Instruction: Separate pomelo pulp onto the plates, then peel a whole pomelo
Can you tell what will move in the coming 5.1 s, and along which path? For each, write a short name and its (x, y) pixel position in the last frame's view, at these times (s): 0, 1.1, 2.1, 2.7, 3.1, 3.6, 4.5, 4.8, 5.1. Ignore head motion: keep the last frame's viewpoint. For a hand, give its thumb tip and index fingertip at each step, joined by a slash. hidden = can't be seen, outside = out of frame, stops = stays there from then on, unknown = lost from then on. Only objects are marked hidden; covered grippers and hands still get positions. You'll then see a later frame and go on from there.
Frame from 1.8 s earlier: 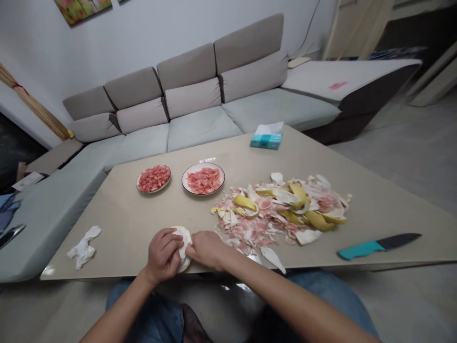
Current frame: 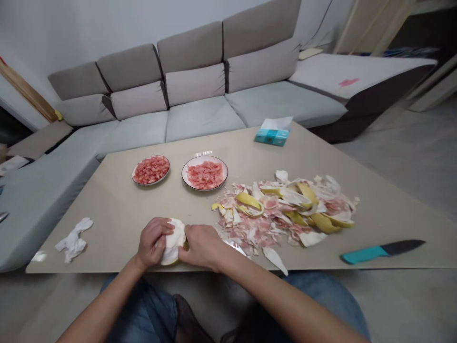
right hand: (180, 246)/(186, 237) (185, 249)/(191, 246) (183, 243)/(188, 243) (190, 228)/(197, 239) (228, 208)/(225, 208) (180, 238)/(190, 238) (185, 234)/(190, 236) (185, 236)/(191, 242) (188, 232)/(193, 241)

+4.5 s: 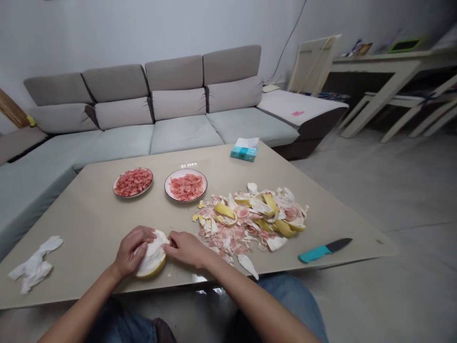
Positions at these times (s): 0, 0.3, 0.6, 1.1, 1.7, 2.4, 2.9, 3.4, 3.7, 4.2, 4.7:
partly peeled yellow pomelo: (151, 254) (153, 256) (151, 256) (147, 253) (149, 243) (157, 242) stops
left hand: (147, 244)/(153, 244) (150, 248)/(155, 247) (146, 245)/(151, 246) (143, 239)/(149, 241) (147, 217)/(152, 224) (157, 221)/(163, 223) (155, 222)/(161, 223) (155, 223)/(161, 225) (153, 223)/(160, 224) (154, 223)/(161, 225) (156, 224)/(162, 225)
right hand: (165, 246)/(170, 249) (165, 249)/(171, 255) (168, 245)/(173, 253) (215, 205)/(213, 203) (176, 244)/(174, 242) (158, 252)/(168, 246) (167, 248)/(170, 247) (171, 243)/(174, 257) (202, 221)/(200, 222) (160, 248)/(170, 249) (166, 244)/(171, 244)

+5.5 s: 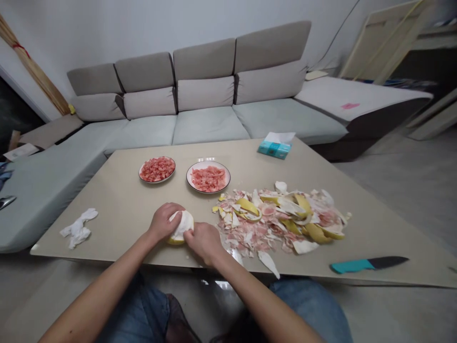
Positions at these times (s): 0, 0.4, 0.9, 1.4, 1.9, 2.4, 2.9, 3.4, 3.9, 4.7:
left hand: (180, 213)/(185, 212) (179, 213)/(185, 213) (178, 219)/(184, 214) (179, 215)/(184, 214) (171, 209)/(177, 213) (173, 212)/(181, 214) (172, 214)/(182, 217) (175, 218)/(185, 220) stops
right hand: (190, 231)/(192, 234) (193, 235)/(193, 241) (188, 234)/(191, 236) (186, 236)/(185, 238) (236, 204)/(227, 208) (174, 233)/(182, 234) (175, 234)/(184, 232) (187, 236)/(186, 237) (183, 235)/(187, 238) (183, 233)/(186, 234)

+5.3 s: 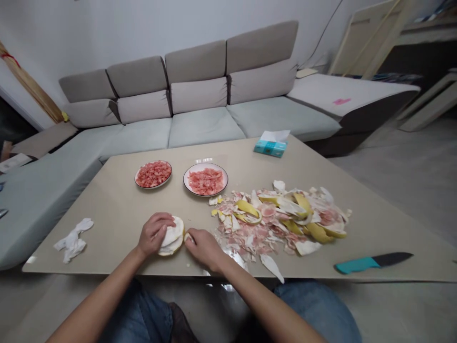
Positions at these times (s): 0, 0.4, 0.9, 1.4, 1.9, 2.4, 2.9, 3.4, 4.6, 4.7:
left hand: (166, 227)/(175, 226) (165, 226)/(174, 226) (166, 225)/(174, 225) (168, 223)/(176, 224) (167, 223)/(174, 224) (167, 222)/(175, 223) (170, 226)/(177, 219) (172, 232)/(175, 219) (168, 238)/(175, 226) (166, 238)/(173, 226)
right hand: (191, 238)/(190, 241) (202, 228)/(204, 226) (180, 237)/(187, 240) (183, 232)/(182, 237) (182, 232)/(186, 238) (183, 230)/(182, 236) (185, 232)/(186, 237) (179, 233)/(180, 236) (180, 237)/(179, 242) (180, 238)/(181, 244)

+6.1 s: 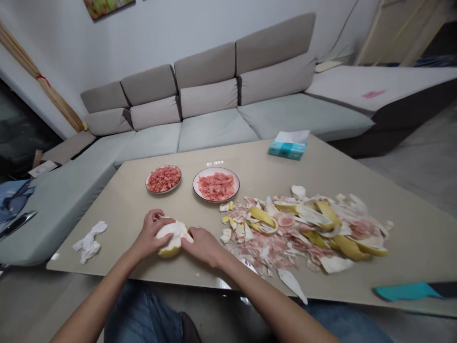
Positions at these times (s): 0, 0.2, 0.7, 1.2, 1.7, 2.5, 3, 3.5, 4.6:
partly peeled yellow pomelo: (172, 239) (175, 240) (172, 231) (175, 228) (170, 228) (165, 223) (160, 227) (175, 242) (186, 247)
left hand: (171, 233)/(173, 223) (174, 245)/(176, 226) (175, 248)/(175, 219) (178, 243)/(183, 217) (168, 240)/(174, 215) (163, 229)/(168, 208) (161, 215)/(162, 211) (169, 225)/(174, 218) (184, 230)/(192, 230)
right hand: (182, 238)/(184, 239) (183, 241)/(183, 243) (179, 234)/(182, 241) (183, 236)/(187, 238) (180, 237)/(181, 239) (233, 220)/(237, 227) (249, 229)/(245, 215) (188, 254)/(186, 236) (199, 242)/(196, 241)

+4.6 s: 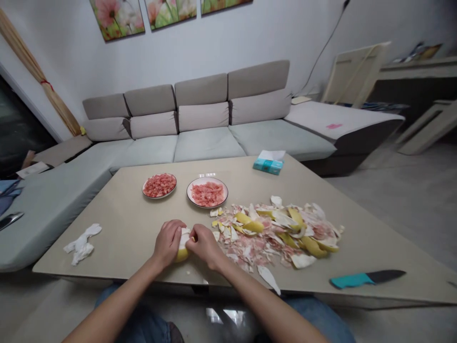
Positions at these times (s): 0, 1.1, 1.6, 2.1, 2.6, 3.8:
partly peeled yellow pomelo: (181, 245) (181, 247) (180, 246) (176, 248) (178, 245) (175, 236)
left hand: (180, 229)/(186, 229) (179, 235)/(185, 232) (174, 231)/(181, 230) (168, 232)/(176, 230) (172, 230)/(178, 228) (172, 222)/(175, 218)
right hand: (192, 241)/(190, 240) (191, 244)/(191, 244) (196, 237)/(192, 240) (214, 225)/(209, 222) (232, 219)/(227, 212) (167, 248)/(186, 226)

